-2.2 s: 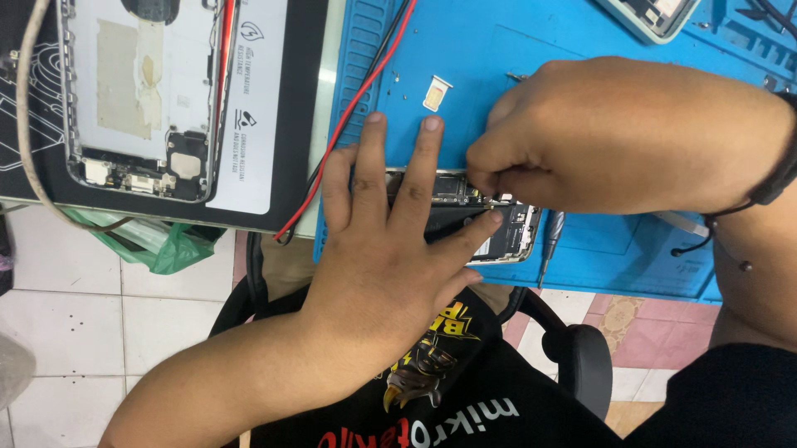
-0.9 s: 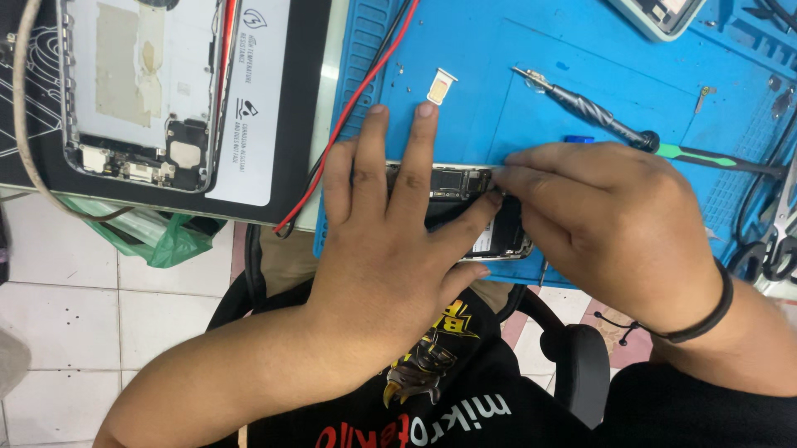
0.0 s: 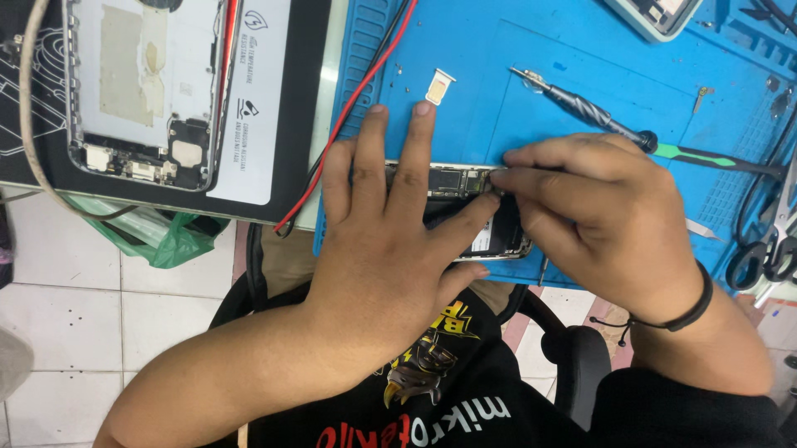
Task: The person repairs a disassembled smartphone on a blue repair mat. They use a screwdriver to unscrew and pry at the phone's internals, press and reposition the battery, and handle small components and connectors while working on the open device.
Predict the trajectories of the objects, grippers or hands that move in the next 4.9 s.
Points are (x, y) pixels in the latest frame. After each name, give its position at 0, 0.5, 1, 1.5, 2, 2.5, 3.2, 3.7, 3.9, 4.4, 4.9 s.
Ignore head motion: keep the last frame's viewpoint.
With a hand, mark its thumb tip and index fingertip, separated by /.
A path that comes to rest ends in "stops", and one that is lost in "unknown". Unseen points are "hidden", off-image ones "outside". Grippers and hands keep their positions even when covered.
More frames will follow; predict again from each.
silver screwdriver with black cap: (585, 109) (585, 109) (585, 109) (585, 109) (586, 95) (557, 128) (527, 107) (508, 94) (518, 114) (575, 223) (565, 247)
left hand: (479, 273)/(489, 207) (482, 280)/(477, 207) outside outside (432, 306)/(431, 264) (367, 164)/(300, 41) (367, 160)/(298, 24) (366, 159)/(313, 39) (354, 153)/(285, 28) (435, 249)/(370, 68) (435, 270)/(454, 123)
right hand: (524, 204)/(501, 177) (557, 186)/(545, 165) (615, 162)/(618, 133) (557, 175)/(575, 131) (618, 128)/(626, 124) (599, 160)/(586, 129) (554, 142)/(558, 124) (531, 121)/(539, 99) (555, 155)/(568, 125) (606, 234)/(617, 208) (582, 249)/(579, 224)

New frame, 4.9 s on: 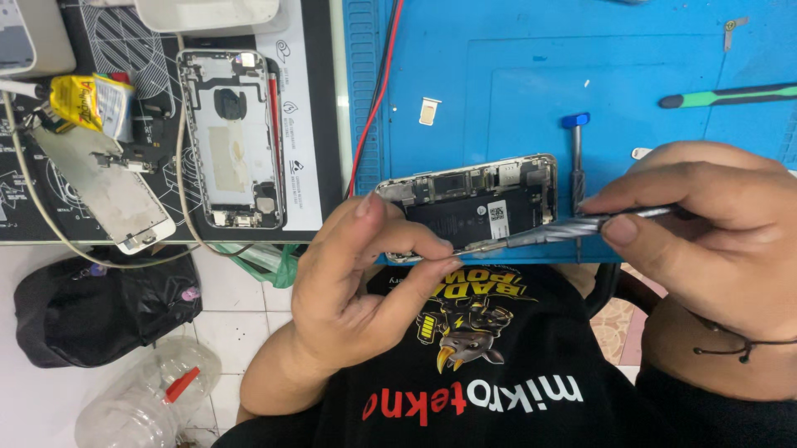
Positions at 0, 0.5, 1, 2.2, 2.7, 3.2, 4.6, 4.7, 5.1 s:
silver screwdriver with black cap: (579, 228) (648, 162) (587, 125) (608, 143) stops
silver screwdriver with blue cap: (578, 180) (578, 180) (578, 180) (640, 217) (592, 231) (604, 254) hidden hidden hidden
left hand: (445, 264)/(381, 172) (412, 239)/(286, 151) (427, 249)/(333, 168) (480, 268)/(408, 170) (458, 281)/(389, 197) (488, 299)/(405, 180) (532, 336)/(549, 262) stops
right hand: (613, 225)/(605, 202) (665, 191)/(678, 176) (559, 188)/(584, 162) (632, 209)/(730, 154) (611, 229)/(648, 206) (626, 272)/(644, 236) (558, 206)/(564, 186) (572, 204)/(559, 175) (574, 180)/(573, 151)

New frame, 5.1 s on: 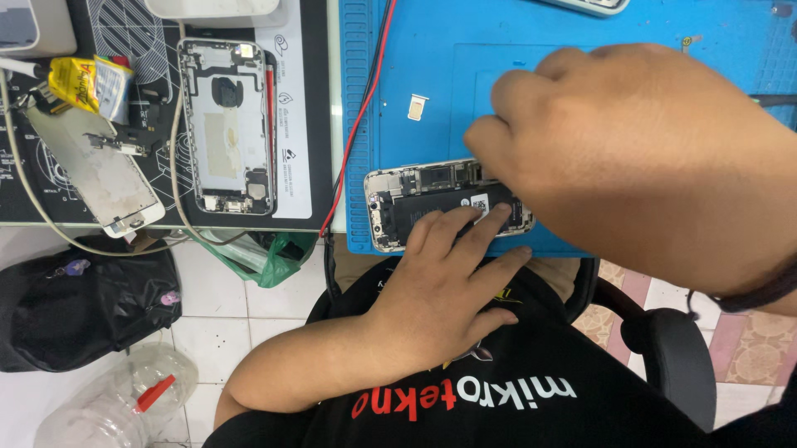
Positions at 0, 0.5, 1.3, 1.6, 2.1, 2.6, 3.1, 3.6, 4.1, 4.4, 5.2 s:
silver screwdriver with black cap: (579, 141) (579, 141) (579, 141) (579, 141) (579, 141) (643, 103) (467, 67) (558, 146) (546, 194) (546, 200) (566, 214)
silver screwdriver with blue cap: hidden hidden (532, 136) (498, 63) stops
left hand: (508, 326)/(525, 253) (510, 327)/(526, 254) (517, 335)/(530, 266) (505, 360)/(508, 302) (400, 273)/(371, 231) (395, 219)/(294, 123) (394, 196)/(283, 113) (412, 192)/(282, 85) (434, 219)/(317, 116) (443, 227)/(334, 123) (449, 240)/(327, 124)
right hand: (548, 170)/(546, 144) (550, 175)/(549, 148) (539, 139)/(553, 121) (532, 90)/(520, 61) (577, 148)/(598, 123) (648, 143)/(659, 133) (496, 72)/(488, 57) (598, 148)/(595, 125) (577, 186)/(566, 170) (573, 193)/(563, 180) (592, 208)/(592, 193)

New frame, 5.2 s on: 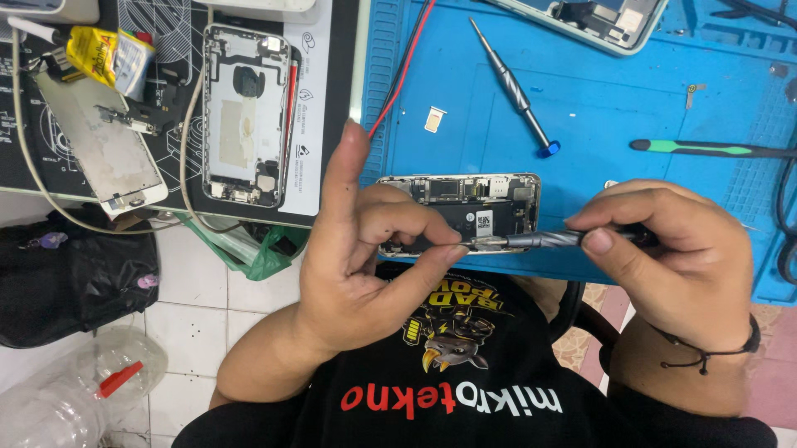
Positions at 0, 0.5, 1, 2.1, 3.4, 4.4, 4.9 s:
silver screwdriver with black cap: (563, 239) (567, 247) (650, 208) (550, 183) (538, 183) stops
left hand: (453, 254)/(350, 129) (460, 262)/(373, 134) (496, 283)/(488, 199) (498, 272)/(498, 192) (493, 273)/(494, 192) stops
right hand: (589, 237)/(590, 222) (593, 243)/(590, 224) (669, 244)/(677, 216) (569, 202)/(584, 181) (574, 204)/(587, 178) (553, 207)/(591, 183) (566, 218)/(553, 165)

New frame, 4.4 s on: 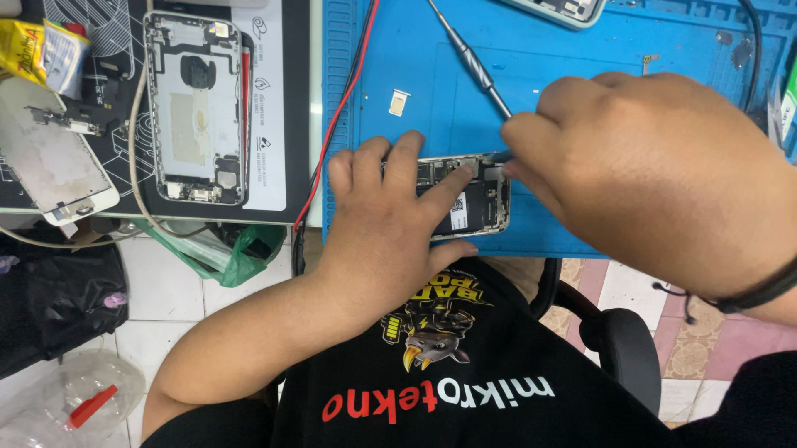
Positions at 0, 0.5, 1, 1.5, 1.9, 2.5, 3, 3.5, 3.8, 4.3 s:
silver screwdriver with black cap: (504, 157) (508, 157) (549, 151) (563, 150) (568, 155) (616, 200) (587, 219) (562, 260) (635, 214) (531, 185)
left hand: (468, 254)/(465, 171) (468, 255)/(465, 170) (473, 250)/(467, 175) (473, 242)/(459, 172) (473, 233)/(451, 159) (480, 228)/(457, 127) (481, 245)/(463, 138) (469, 274)/(444, 222) (468, 262)/(464, 172) (460, 250)/(473, 174)
right hand: (522, 181)/(557, 155) (536, 191)/(520, 139) (570, 163)/(566, 148) (582, 163)/(588, 149) (574, 171)/(581, 150) (643, 207)/(671, 183) (608, 225)/(627, 207) (590, 265)/(602, 242) (649, 234)/(655, 214) (546, 192)/(558, 181)

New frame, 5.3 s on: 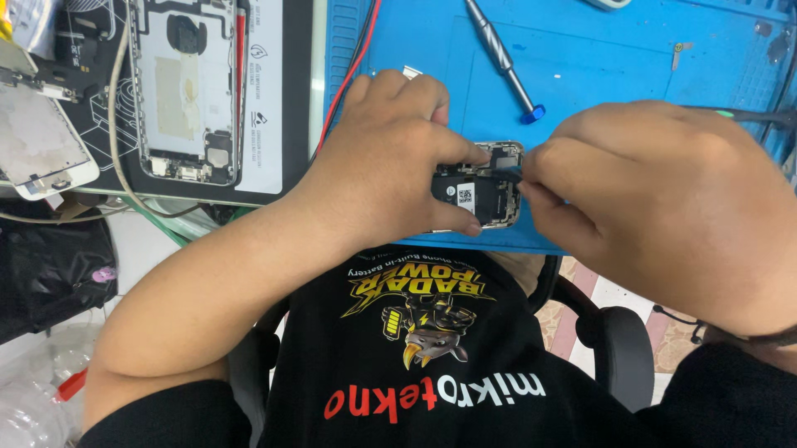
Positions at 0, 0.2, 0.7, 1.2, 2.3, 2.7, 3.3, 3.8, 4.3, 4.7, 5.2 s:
silver screwdriver with black cap: (516, 175) (502, 175) (493, 174) hidden (507, 169) (488, 68) (475, 42) (562, 82) (588, 113) (614, 118) (595, 206)
left hand: (468, 230)/(483, 161) (466, 230)/(480, 161) (466, 234)/(477, 158) (464, 237)/(475, 154) outside/(337, 13) (312, 99)/(268, 63) (349, 108)/(314, 75) (421, 103)/outside (432, 131)/(397, 40) (443, 88)/(457, 50) (453, 215)/(394, 152)
right hand: (536, 195)/(554, 181) (527, 199)/(554, 188) (543, 193)/(554, 169) (533, 189)/(570, 172) (544, 190)/(560, 167) (497, 82)/(513, 59) (482, 50)/(498, 31) (568, 94)/(589, 61) (602, 122)/(622, 92) (627, 130)/(649, 106) (606, 222)/(627, 194)

